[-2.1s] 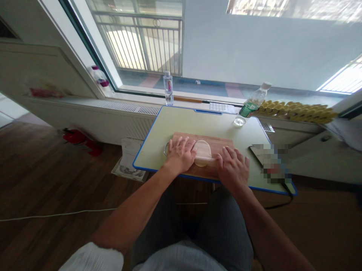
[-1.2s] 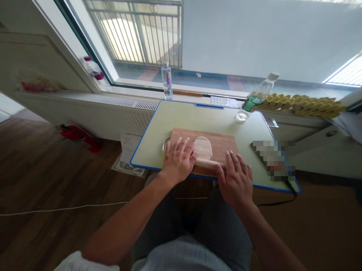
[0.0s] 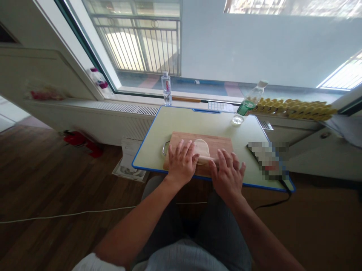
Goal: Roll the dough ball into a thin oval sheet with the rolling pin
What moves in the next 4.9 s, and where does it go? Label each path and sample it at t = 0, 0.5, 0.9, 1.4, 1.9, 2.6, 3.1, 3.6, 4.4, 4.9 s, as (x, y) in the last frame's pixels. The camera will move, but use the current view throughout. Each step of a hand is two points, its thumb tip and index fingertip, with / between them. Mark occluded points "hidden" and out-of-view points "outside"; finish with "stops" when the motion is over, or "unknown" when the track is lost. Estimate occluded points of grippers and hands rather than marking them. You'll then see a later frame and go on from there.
wooden rolling pin: (204, 160) (205, 151) (204, 157) (204, 153) (204, 150) (205, 150) (205, 151) (205, 144) (205, 157) (205, 147)
left hand: (197, 154)/(196, 144) (201, 141)/(197, 135) (200, 152)/(197, 142) (200, 146)/(198, 138) (202, 140)/(198, 134) (203, 141)/(198, 135) (203, 147)/(198, 139) (204, 137)/(200, 133) (201, 156)/(198, 143) (202, 140)/(199, 134)
right hand: (212, 161)/(218, 150) (213, 144)/(218, 139) (213, 155)/(219, 145) (213, 151)/(218, 143) (212, 145)/(218, 139) (212, 150)/(219, 141) (212, 154)/(220, 145) (212, 144)/(218, 138) (211, 167)/(220, 153) (211, 148)/(219, 140)

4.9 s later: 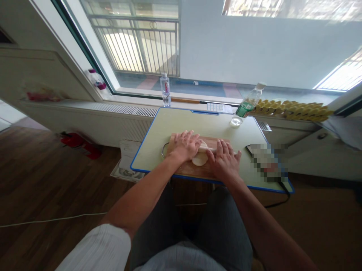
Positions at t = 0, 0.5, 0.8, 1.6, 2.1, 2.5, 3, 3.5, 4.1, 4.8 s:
wooden rolling pin: (204, 149) (204, 159) (204, 154) (204, 154) (204, 160) (203, 157) stops
left hand: (201, 142)/(198, 136) (200, 159)/(198, 146) (200, 149)/(198, 141) (202, 154)/(196, 143) (199, 148)/(194, 141) (196, 144)/(194, 136) stops
right hand: (210, 150)/(218, 142) (210, 170)/(218, 155) (209, 160)/(218, 148) (210, 159)/(217, 148) (219, 153)/(217, 150) (215, 152)/(214, 150) (215, 151)/(217, 146) (215, 152)/(218, 146) (215, 150)/(217, 144) (213, 153)/(218, 145)

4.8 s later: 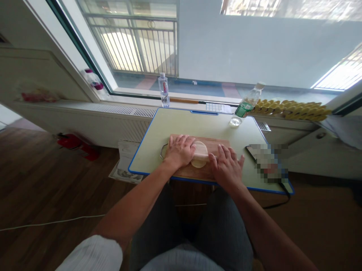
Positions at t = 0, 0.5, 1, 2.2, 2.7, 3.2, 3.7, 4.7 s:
wooden rolling pin: (201, 157) (202, 148) (203, 161) (201, 144) (201, 143) (202, 144) (203, 155) (203, 151)
left hand: (195, 145)/(195, 139) (195, 138)/(194, 134) (195, 151)/(194, 143) (195, 125)/(195, 126) (196, 124)/(195, 125) (197, 131)/(196, 132) (198, 147)/(196, 142) (202, 145)/(197, 136)
right hand: (212, 154)/(218, 146) (212, 144)/(216, 139) (212, 161)/(218, 150) (209, 133)/(211, 131) (209, 133)/(209, 132) (210, 140)/(211, 141) (210, 155)/(215, 146) (208, 153)/(215, 144)

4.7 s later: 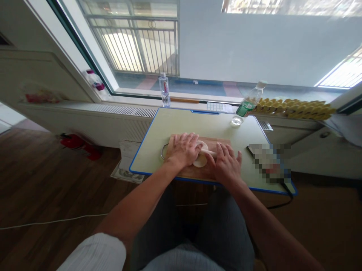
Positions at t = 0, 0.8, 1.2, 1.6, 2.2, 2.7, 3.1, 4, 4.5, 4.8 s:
wooden rolling pin: (204, 151) (203, 143) (203, 142) (203, 142) (204, 143) (205, 153) (204, 151) (204, 162) (202, 158) (203, 164)
left hand: (202, 145)/(198, 136) (204, 131)/(200, 129) (204, 128)/(201, 126) (203, 127)/(200, 124) (203, 133)/(201, 130) (201, 147)/(198, 138) (201, 145)/(198, 139) (195, 171)/(194, 155) (197, 164)/(194, 149) (194, 178)/(194, 160)
right hand: (209, 153)/(216, 143) (209, 136)/(215, 134) (209, 133)/(214, 132) (210, 134)/(214, 132) (211, 139)/(213, 138) (209, 157)/(215, 146) (209, 155)/(214, 147) (210, 176)/(213, 160) (207, 164)/(212, 152) (208, 176)/(213, 161)

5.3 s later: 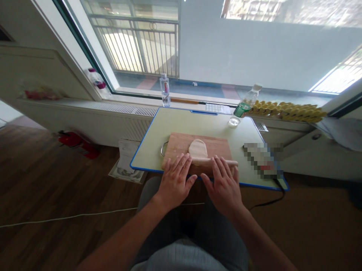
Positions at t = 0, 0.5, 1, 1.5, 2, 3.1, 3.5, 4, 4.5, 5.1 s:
wooden rolling pin: (201, 161) (201, 154) (201, 159) (201, 163) (199, 151) (202, 161) (201, 148) (203, 161) (202, 151) (202, 150)
left hand: (195, 175)/(193, 157) (197, 157)/(193, 143) (195, 164)/(193, 150) (195, 175)/(192, 158) (200, 157)/(191, 142) (194, 171)/(192, 154) (197, 144)/(195, 135) (194, 166)/(193, 151) (196, 145)/(195, 137) (195, 148)/(194, 139)
right hand: (205, 173)/(210, 158) (204, 154)/(209, 146) (205, 163)/(210, 151) (204, 172)/(210, 157) (203, 146)/(207, 139) (205, 167)/(209, 153) (205, 144)/(208, 140) (205, 167)/(207, 154) (204, 152)/(208, 144) (204, 152)/(207, 144)

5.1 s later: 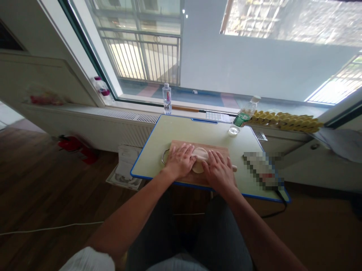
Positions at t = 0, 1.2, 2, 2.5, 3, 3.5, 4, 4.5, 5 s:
wooden rolling pin: (203, 159) (205, 165) (202, 161) (202, 160) (202, 168) (202, 163) (201, 165) (203, 167) (202, 170)
left hand: (196, 156)/(195, 147) (200, 143)/(199, 143) (193, 162)/(192, 152) (198, 152)/(196, 146) (192, 167)/(193, 157) (195, 156)/(197, 148) (192, 161)/(194, 153) (193, 167)/(195, 158) (192, 171)/(194, 161)
right hand: (205, 161)/(208, 152) (206, 147)/(209, 148) (201, 176)/(206, 162) (203, 163)/(209, 152) (202, 182)/(204, 166) (201, 167)/(208, 155) (199, 174)/(207, 159) (197, 183)/(208, 164) (195, 190)/(208, 168)

